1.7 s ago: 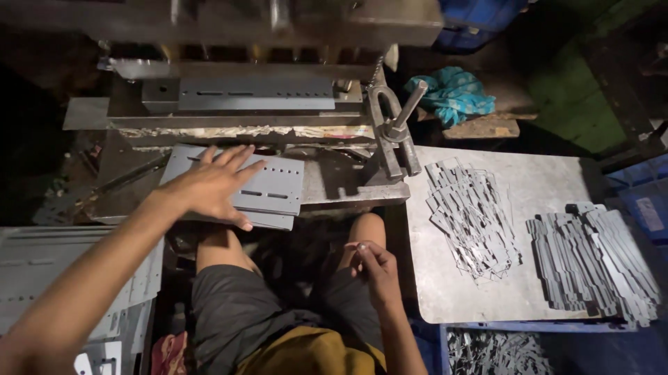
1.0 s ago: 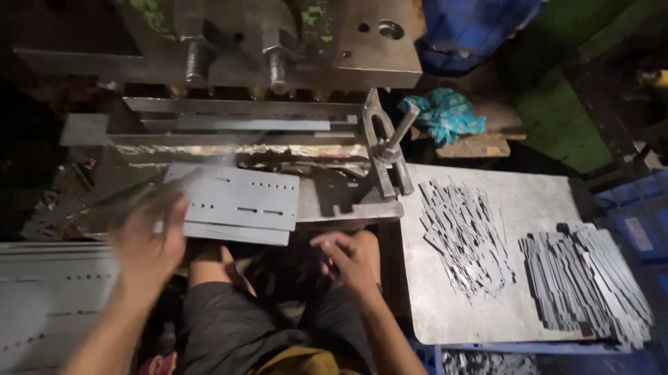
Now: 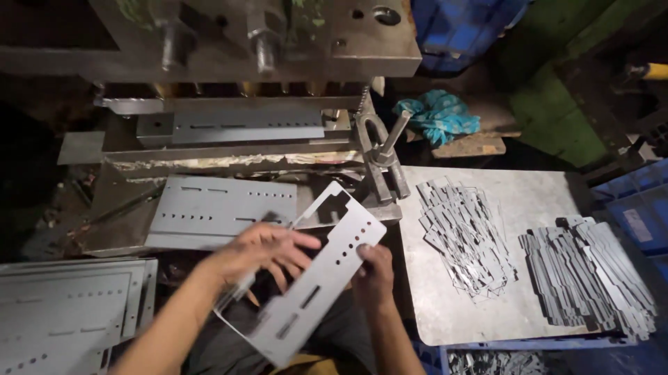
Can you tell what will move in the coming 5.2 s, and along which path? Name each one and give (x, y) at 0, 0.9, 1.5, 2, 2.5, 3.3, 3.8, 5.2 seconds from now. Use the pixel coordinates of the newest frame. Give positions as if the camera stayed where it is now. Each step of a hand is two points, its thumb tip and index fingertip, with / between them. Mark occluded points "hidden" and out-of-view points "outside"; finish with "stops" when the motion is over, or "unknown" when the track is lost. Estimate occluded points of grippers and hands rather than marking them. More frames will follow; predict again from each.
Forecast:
grey perforated metal sheet: (305, 273) (217, 130) (239, 133) (239, 133) (330, 261) hidden hidden hidden
grey perforated metal sheet: (248, 125) (266, 210) (297, 269) (241, 245) (250, 130) (250, 130) (309, 172) hidden
grey perforated metal sheet: (224, 208) (224, 208) (224, 208) (224, 208) (224, 208) (205, 186) (211, 167) (264, 170)
grey perforated metal sheet: hidden hidden hidden hidden hidden (231, 217) (231, 217) (180, 169)
left hand: (290, 237)/(312, 241) (199, 174)/(209, 150) (283, 211)/(304, 220) (217, 265)/(226, 227) (245, 131)/(262, 143) (193, 209)/(204, 189) (204, 195)/(202, 190) (200, 203)/(199, 194)
right hand: (368, 249)/(355, 249) (327, 210)/(325, 218) (359, 246)/(346, 252) (283, 156)/(267, 161) (394, 271)/(389, 274) (352, 263)/(341, 259) (329, 213)/(323, 218) (325, 191)/(319, 212)

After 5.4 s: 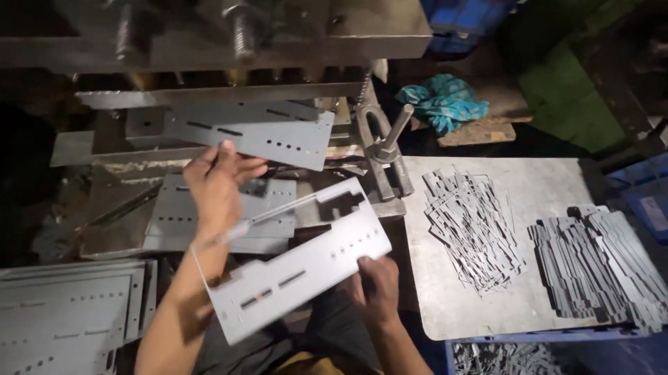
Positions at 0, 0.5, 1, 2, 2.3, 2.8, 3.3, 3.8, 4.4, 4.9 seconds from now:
grey perforated metal sheet: (292, 260) (320, 274) (315, 278) (237, 229) (185, 170) (242, 131) (242, 131) (417, 226) (481, 232) hidden
grey perforated metal sheet: (250, 130) (196, 218) (231, 153) (251, 124) (262, 159) (295, 286) (215, 230) (242, 123) (242, 123) (265, 138)
grey perforated metal sheet: (228, 210) (228, 210) (228, 210) (228, 210) (228, 210) (228, 210) (228, 210) (228, 210) (224, 204) (188, 201)
left hand: (226, 145)/(232, 152) (184, 253)/(189, 250) (223, 177)/(231, 186) (195, 259)/(201, 227) (171, 203)/(173, 179) (278, 202)/(297, 204) (186, 256)/(197, 228) (219, 124)/(238, 132) (234, 235)/(250, 187) (174, 228)/(171, 219)
right hand: (366, 255)/(357, 280) (387, 276)/(378, 293) (379, 280)/(372, 295) (297, 141)/(286, 137) (317, 169)/(311, 194) (364, 265)/(348, 264) (288, 138)/(277, 136) (452, 274)/(449, 271) (367, 257)/(359, 249) (322, 171)/(309, 177)

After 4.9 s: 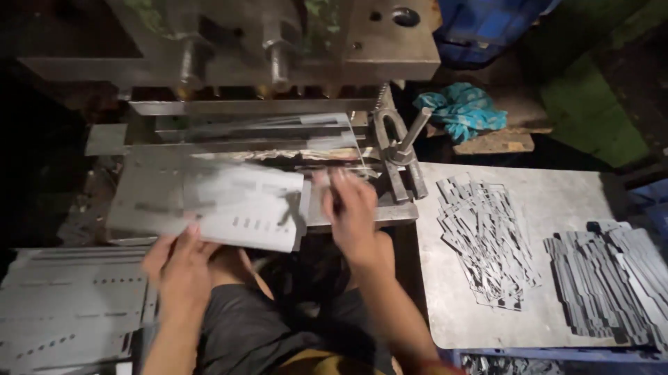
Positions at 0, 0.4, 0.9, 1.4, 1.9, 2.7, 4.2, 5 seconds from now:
grey perforated metal sheet: (280, 144) (476, 263) hidden hidden hidden hidden hidden hidden
grey perforated metal sheet: (207, 203) (258, 127) (258, 127) (258, 127) (261, 131) (299, 283) (261, 122) (261, 122)
grey perforated metal sheet: hidden (239, 206) (239, 206) (221, 225) (205, 200) (261, 128) (312, 260) (308, 257)
left hand: (192, 230)/(189, 222) (255, 145)/(267, 150) (253, 235)/(270, 203) (208, 254)/(228, 231) (201, 228)/(199, 228) (271, 146)/(283, 158) (249, 130)/(270, 141) (267, 244)/(290, 228)
right hand: (334, 177)/(321, 182) (517, 306)/(498, 301) (410, 276)/(403, 267) (347, 257)/(338, 250) (312, 141)/(300, 155) (371, 279)/(365, 304) (369, 269)/(359, 284) (325, 201)/(318, 205)

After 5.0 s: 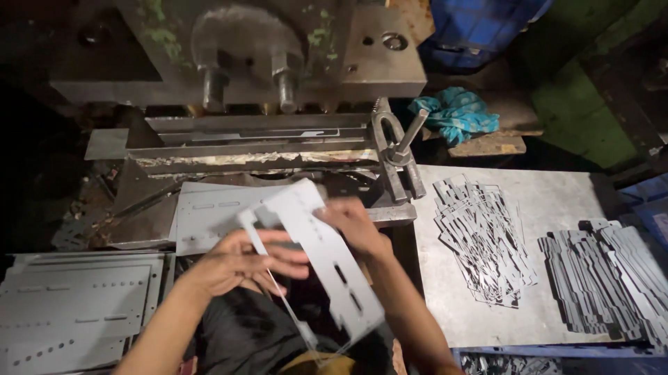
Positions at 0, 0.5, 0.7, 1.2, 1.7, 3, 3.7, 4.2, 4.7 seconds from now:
grey perforated metal sheet: (266, 133) (306, 243) (387, 245) hidden hidden hidden hidden hidden hidden
grey perforated metal sheet: (311, 266) (261, 138) (261, 138) (261, 138) (261, 138) hidden hidden hidden hidden
grey perforated metal sheet: (230, 214) (230, 214) (230, 214) (239, 223) (169, 229) (264, 138) (288, 229) (322, 275) (313, 291)
grey perforated metal sheet: hidden hidden hidden hidden (260, 221) (217, 201) (238, 152) (268, 140) (268, 140)
left hand: (270, 253)/(293, 236) (226, 141)/(242, 150) (237, 135)/(254, 150) (246, 263)/(262, 222) (156, 262)/(158, 261) (202, 227)/(221, 201) (209, 181)/(225, 179) (251, 141)/(261, 151) (281, 161)/(298, 175)
right hand: (327, 209)/(320, 213) (382, 244)/(394, 241) (450, 276)/(463, 276) (450, 297)/(440, 293) (313, 157)/(301, 155) (377, 277)/(364, 274) (343, 233)/(339, 248) (379, 280)/(369, 294) (374, 282)/(361, 292)

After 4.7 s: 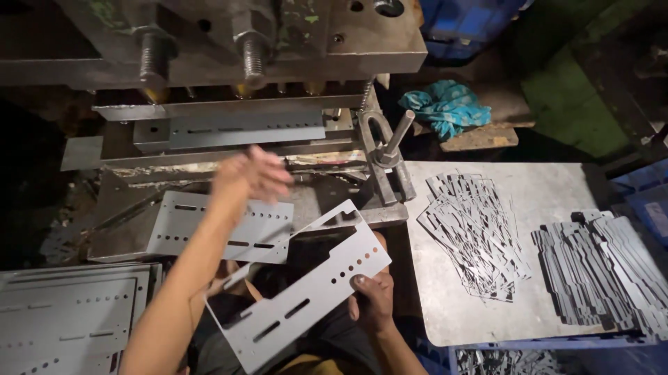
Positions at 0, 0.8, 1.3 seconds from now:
grey perforated metal sheet: (297, 286) (198, 232) (242, 121)
grey perforated metal sheet: (246, 127) (246, 127) (305, 257)
left hand: (258, 153)/(278, 167) (163, 260)/(166, 233) (235, 129)/(251, 137)
right hand: (360, 274)/(347, 285) (291, 138)/(279, 144) (370, 254)/(368, 278)

